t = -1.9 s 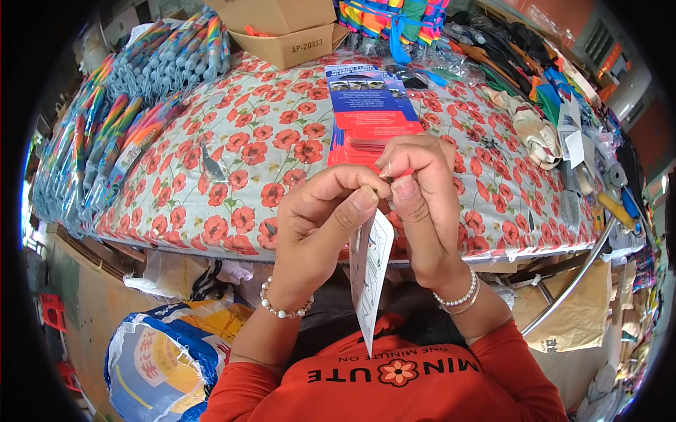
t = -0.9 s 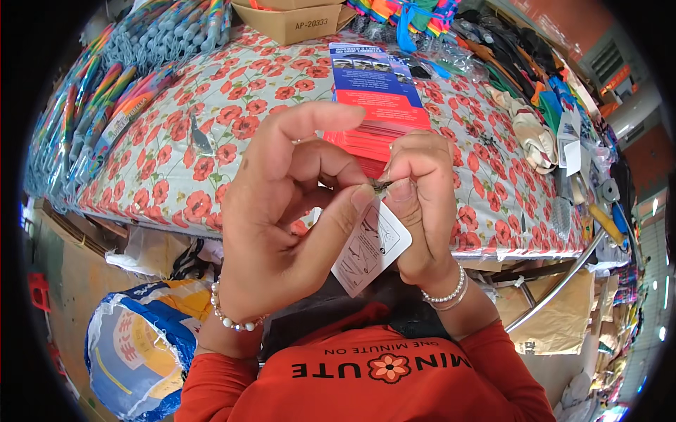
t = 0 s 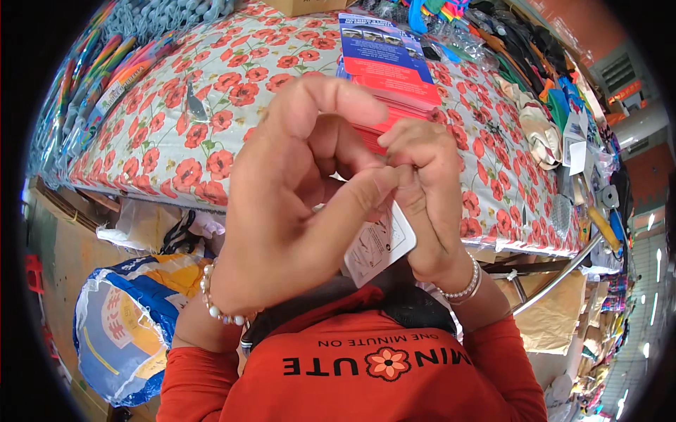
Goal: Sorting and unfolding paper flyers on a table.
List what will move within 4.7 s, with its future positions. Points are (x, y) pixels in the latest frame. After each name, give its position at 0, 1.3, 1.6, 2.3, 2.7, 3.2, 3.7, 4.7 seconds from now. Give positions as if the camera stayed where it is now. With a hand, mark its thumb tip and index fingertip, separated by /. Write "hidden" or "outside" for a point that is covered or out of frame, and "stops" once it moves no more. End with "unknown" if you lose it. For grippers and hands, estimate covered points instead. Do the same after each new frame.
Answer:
blue and red umbrella flyer card: (384, 56) (384, 56) (384, 56) (384, 56) (370, 60) (322, 41) (221, 18) (386, 203)
left hand: (385, 179)/(366, 112) (101, 356)/(98, 345) (93, 324)/(87, 301) (176, 150)/(188, 131) (351, 32)/(332, 22) (296, 26)/(295, 25) (155, 30)/(153, 12) (382, 194)/(389, 167)
right hand: (391, 173)/(391, 163) (265, 68)/(293, 30) (558, 92)/(555, 61) (496, 127)/(502, 132) (497, 129)/(498, 133) (510, 124)/(512, 125) (495, 126)/(499, 122) (473, 112)/(472, 113)

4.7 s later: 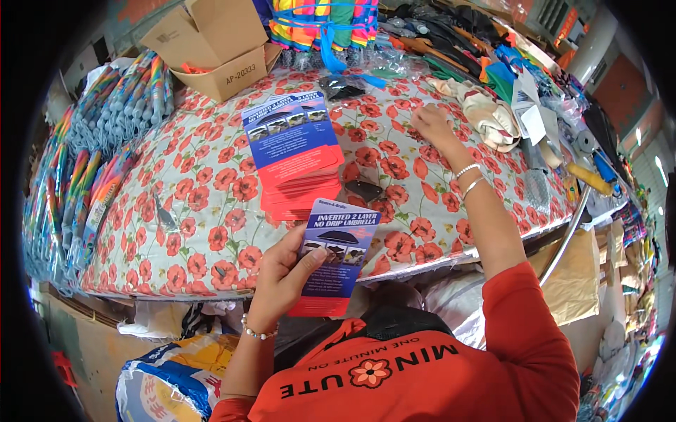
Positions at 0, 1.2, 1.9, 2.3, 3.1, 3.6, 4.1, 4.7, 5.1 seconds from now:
blue and red umbrella flyer card: (334, 256) (320, 272) (353, 302) (325, 305) (323, 291) (296, 300) (318, 295) (325, 302) (311, 315)
small black tag string: hidden (341, 212) (324, 239) (315, 253) (303, 248) (290, 255) (301, 258) (309, 267) (300, 272)
left hand: (323, 252)/(325, 225) (310, 283)/(295, 226) (308, 287)/(302, 235) (305, 260)/(304, 234) (269, 250)/(274, 225) (258, 249)/(259, 217) (274, 254)/(282, 237) (291, 283)/(288, 268) (290, 278)/(270, 249)
right hand: (410, 126)/(411, 127) (358, 223)/(351, 206) (336, 242)/(333, 224) (325, 264)/(322, 243) (313, 260)/(307, 239) (313, 264)/(299, 250) (309, 260)/(301, 253) (311, 261)/(309, 254) (311, 263)/(312, 260)

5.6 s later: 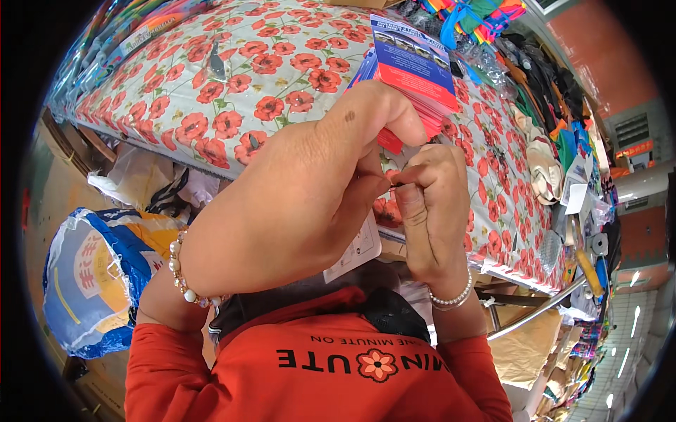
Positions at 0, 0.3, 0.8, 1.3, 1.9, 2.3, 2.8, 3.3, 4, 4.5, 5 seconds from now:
blue and red umbrella flyer card: (357, 247) (369, 244) (388, 242) (59, 225) hidden hidden hidden hidden hidden hidden hidden
blue and red umbrella flyer card: (413, 59) (413, 59) (413, 59) (413, 59) (413, 59) (413, 59) (413, 59) (388, 61) (429, 161) (400, 171) (383, 196)
small black tag string: hidden hidden hidden hidden hidden hidden hidden hidden hidden (463, 128) (441, 133)
left hand: (369, 181)/(404, 132) (375, 181)/(419, 118) (372, 192)/(399, 162) unknown
right hand: (393, 184)/(405, 179) (395, 189)/(407, 179) (390, 204)/(394, 193) (405, 176)/(400, 173) (432, 150)/(428, 154) (521, 122)/(520, 123) (485, 139)/(488, 141) (512, 130)/(514, 129) (518, 123)/(514, 117) (460, 137)/(473, 119) (439, 149)/(455, 123)

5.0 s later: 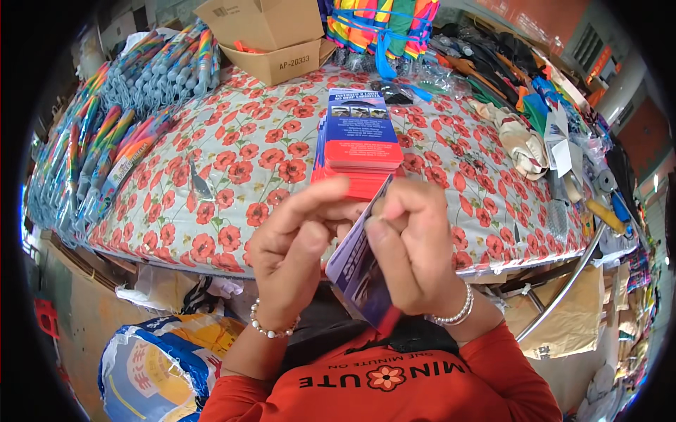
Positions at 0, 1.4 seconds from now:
blue and red umbrella flyer card: (362, 266) (369, 301)
small black tag string: (375, 214) (344, 196)
left hand: (348, 244)/(348, 209) (331, 246)/(339, 238)
right hand: (380, 225)/(382, 202) (363, 197)/(345, 182)

